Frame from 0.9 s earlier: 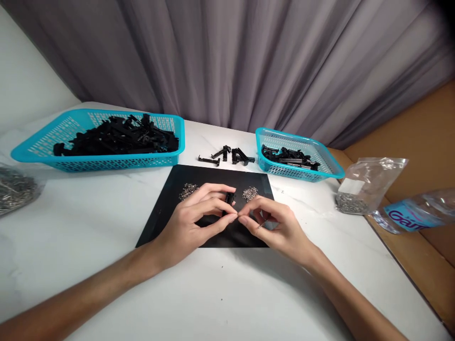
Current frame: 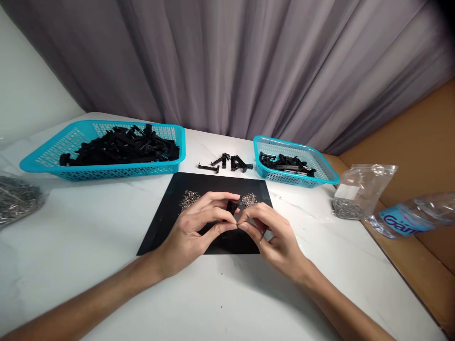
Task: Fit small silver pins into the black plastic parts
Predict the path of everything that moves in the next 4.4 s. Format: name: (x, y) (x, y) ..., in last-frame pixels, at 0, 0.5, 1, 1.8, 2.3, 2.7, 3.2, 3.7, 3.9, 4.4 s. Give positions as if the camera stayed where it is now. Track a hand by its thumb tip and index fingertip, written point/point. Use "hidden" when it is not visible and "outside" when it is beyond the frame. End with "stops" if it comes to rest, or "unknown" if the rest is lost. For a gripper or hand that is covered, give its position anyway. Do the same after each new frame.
black plastic part: (232, 207) (225, 216) (229, 220) stops
left hand: (230, 222)/(237, 227) (235, 234)/(237, 209) (241, 242)/(235, 209) (242, 242)/(237, 212) (240, 245)/(236, 212) (240, 248)/(233, 212) (240, 246)/(237, 213) stops
right hand: (243, 226)/(240, 229) (251, 205)/(247, 208) (242, 207)/(234, 211) (240, 210)/(238, 215) (240, 211)/(234, 214) (239, 207)/(237, 210) (231, 207)/(239, 212) (259, 190)/(248, 204) (248, 200)/(244, 207) (243, 202)/(237, 206)

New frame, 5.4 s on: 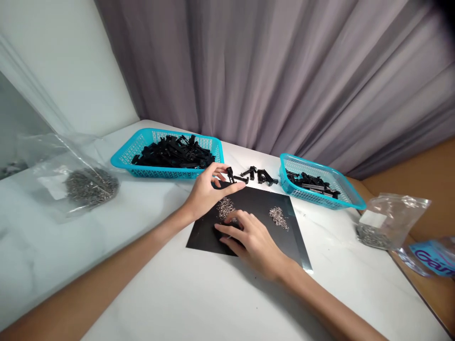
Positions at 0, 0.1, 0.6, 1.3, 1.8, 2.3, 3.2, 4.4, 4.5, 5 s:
black plastic part: (230, 175) (231, 176) (234, 182) (250, 210) (252, 205) (255, 209) stops
left hand: (243, 184)/(231, 169) (244, 186)/(232, 170) (247, 196)/(236, 176) (258, 228)/(255, 200) (258, 222)/(256, 192) (261, 226)/(263, 195) (258, 225)/(261, 197) (253, 221)/(263, 198) stops
right hand: (226, 235)/(219, 228) (234, 228)/(226, 231) (237, 236)/(234, 231) (261, 220)/(262, 220) (263, 217)/(264, 218) (268, 216)/(260, 217) (267, 221)/(268, 222) (259, 224)/(256, 227) stops

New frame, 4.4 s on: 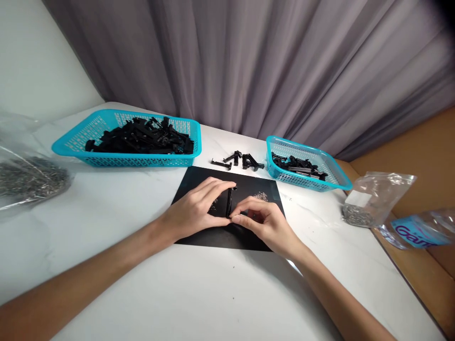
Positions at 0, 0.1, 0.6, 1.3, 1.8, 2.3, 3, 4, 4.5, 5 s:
black plastic part: (230, 202) (229, 198) (229, 200) (228, 201) (229, 203) (231, 209) (228, 203) (230, 204) (303, 169) hidden
left hand: (229, 212)/(238, 187) (229, 210)/(237, 185) (229, 211)/(237, 186) (229, 212)/(239, 188) (228, 212)/(240, 190) (232, 217)/(245, 196) (232, 216)/(235, 188) (237, 219)/(235, 189) (218, 179)/(217, 164) (223, 166)/(223, 164)
right hand: (233, 216)/(231, 219) (233, 214)/(232, 216) (233, 215)/(232, 216) (232, 218)/(228, 220) (231, 218)/(229, 221) (228, 221)/(233, 224) (247, 203)/(241, 212) (257, 190)/(250, 202) (300, 167)/(296, 163) (278, 193)/(268, 193)

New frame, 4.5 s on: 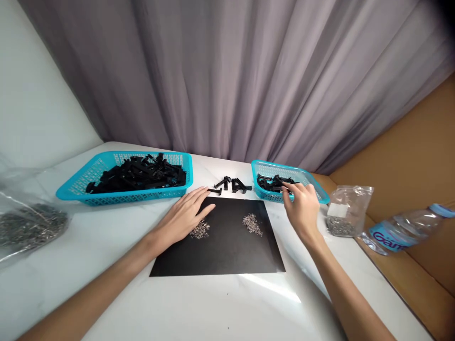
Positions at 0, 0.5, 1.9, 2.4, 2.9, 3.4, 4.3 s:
black plastic part: (214, 190) (218, 191) (239, 223) (237, 222) (241, 231) stops
left hand: (213, 207)/(212, 192) (217, 193)/(217, 192) (237, 226)/(238, 227) (229, 221)/(241, 213) (245, 252)/(245, 213) (239, 245)/(244, 215) (239, 243)/(242, 215)
right hand: (284, 189)/(281, 185) (268, 215)/(260, 215) (247, 227)/(247, 221) (250, 226)/(248, 222) (249, 230)/(248, 233) (244, 243)/(242, 248) (246, 245)/(245, 249)

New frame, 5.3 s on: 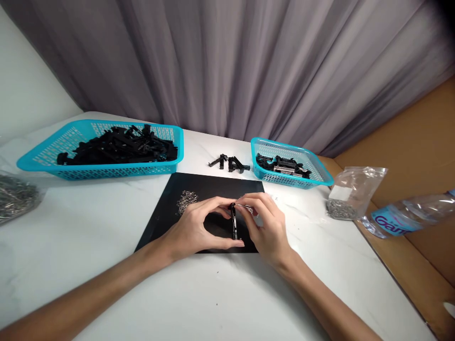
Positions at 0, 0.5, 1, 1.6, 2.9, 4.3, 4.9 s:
black plastic part: (234, 222) (233, 219) (234, 225) (234, 223) (212, 182) (187, 169) (188, 169)
small silver pin: hidden hidden hidden hidden hidden (189, 207) (207, 213)
left hand: (240, 245)/(238, 205) (241, 243)/(238, 202) (240, 247)/(240, 210) (239, 246)/(239, 212) (222, 201)/(218, 178) (201, 181)/(191, 162) (202, 182)/(192, 161)
right hand: (244, 207)/(237, 206) (244, 208)/(233, 206) (239, 208)/(240, 207) (243, 199)/(242, 207) (268, 190)/(255, 205) (192, 204)/(192, 207) (206, 214)/(202, 215)

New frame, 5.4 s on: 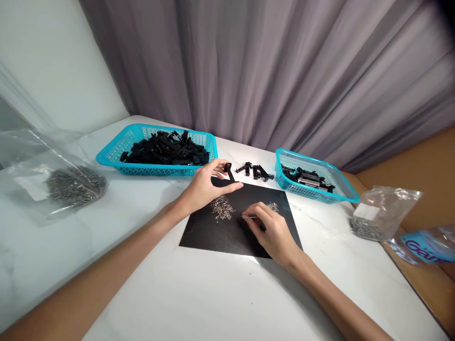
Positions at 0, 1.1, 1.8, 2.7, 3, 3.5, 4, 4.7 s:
black plastic part: (230, 172) (250, 190) (249, 190) (257, 204) (257, 206) (259, 211) (257, 209) (253, 205)
small silver pin: (246, 217) (262, 206) (264, 205) (260, 217) hidden hidden hidden hidden
left hand: (242, 187)/(233, 166) (263, 206)/(253, 179) (263, 206)/(251, 180) (255, 216)/(266, 188) (254, 217)/(267, 191) (254, 221)/(270, 198) (254, 222)/(264, 197) (254, 219)/(258, 191)
right hand: (248, 216)/(243, 218) (269, 209)/(259, 207) (268, 206)/(266, 210) (263, 218)/(260, 221) (268, 222)/(257, 225) (263, 229)/(261, 227) (263, 222)/(264, 225) (276, 208)/(267, 217)

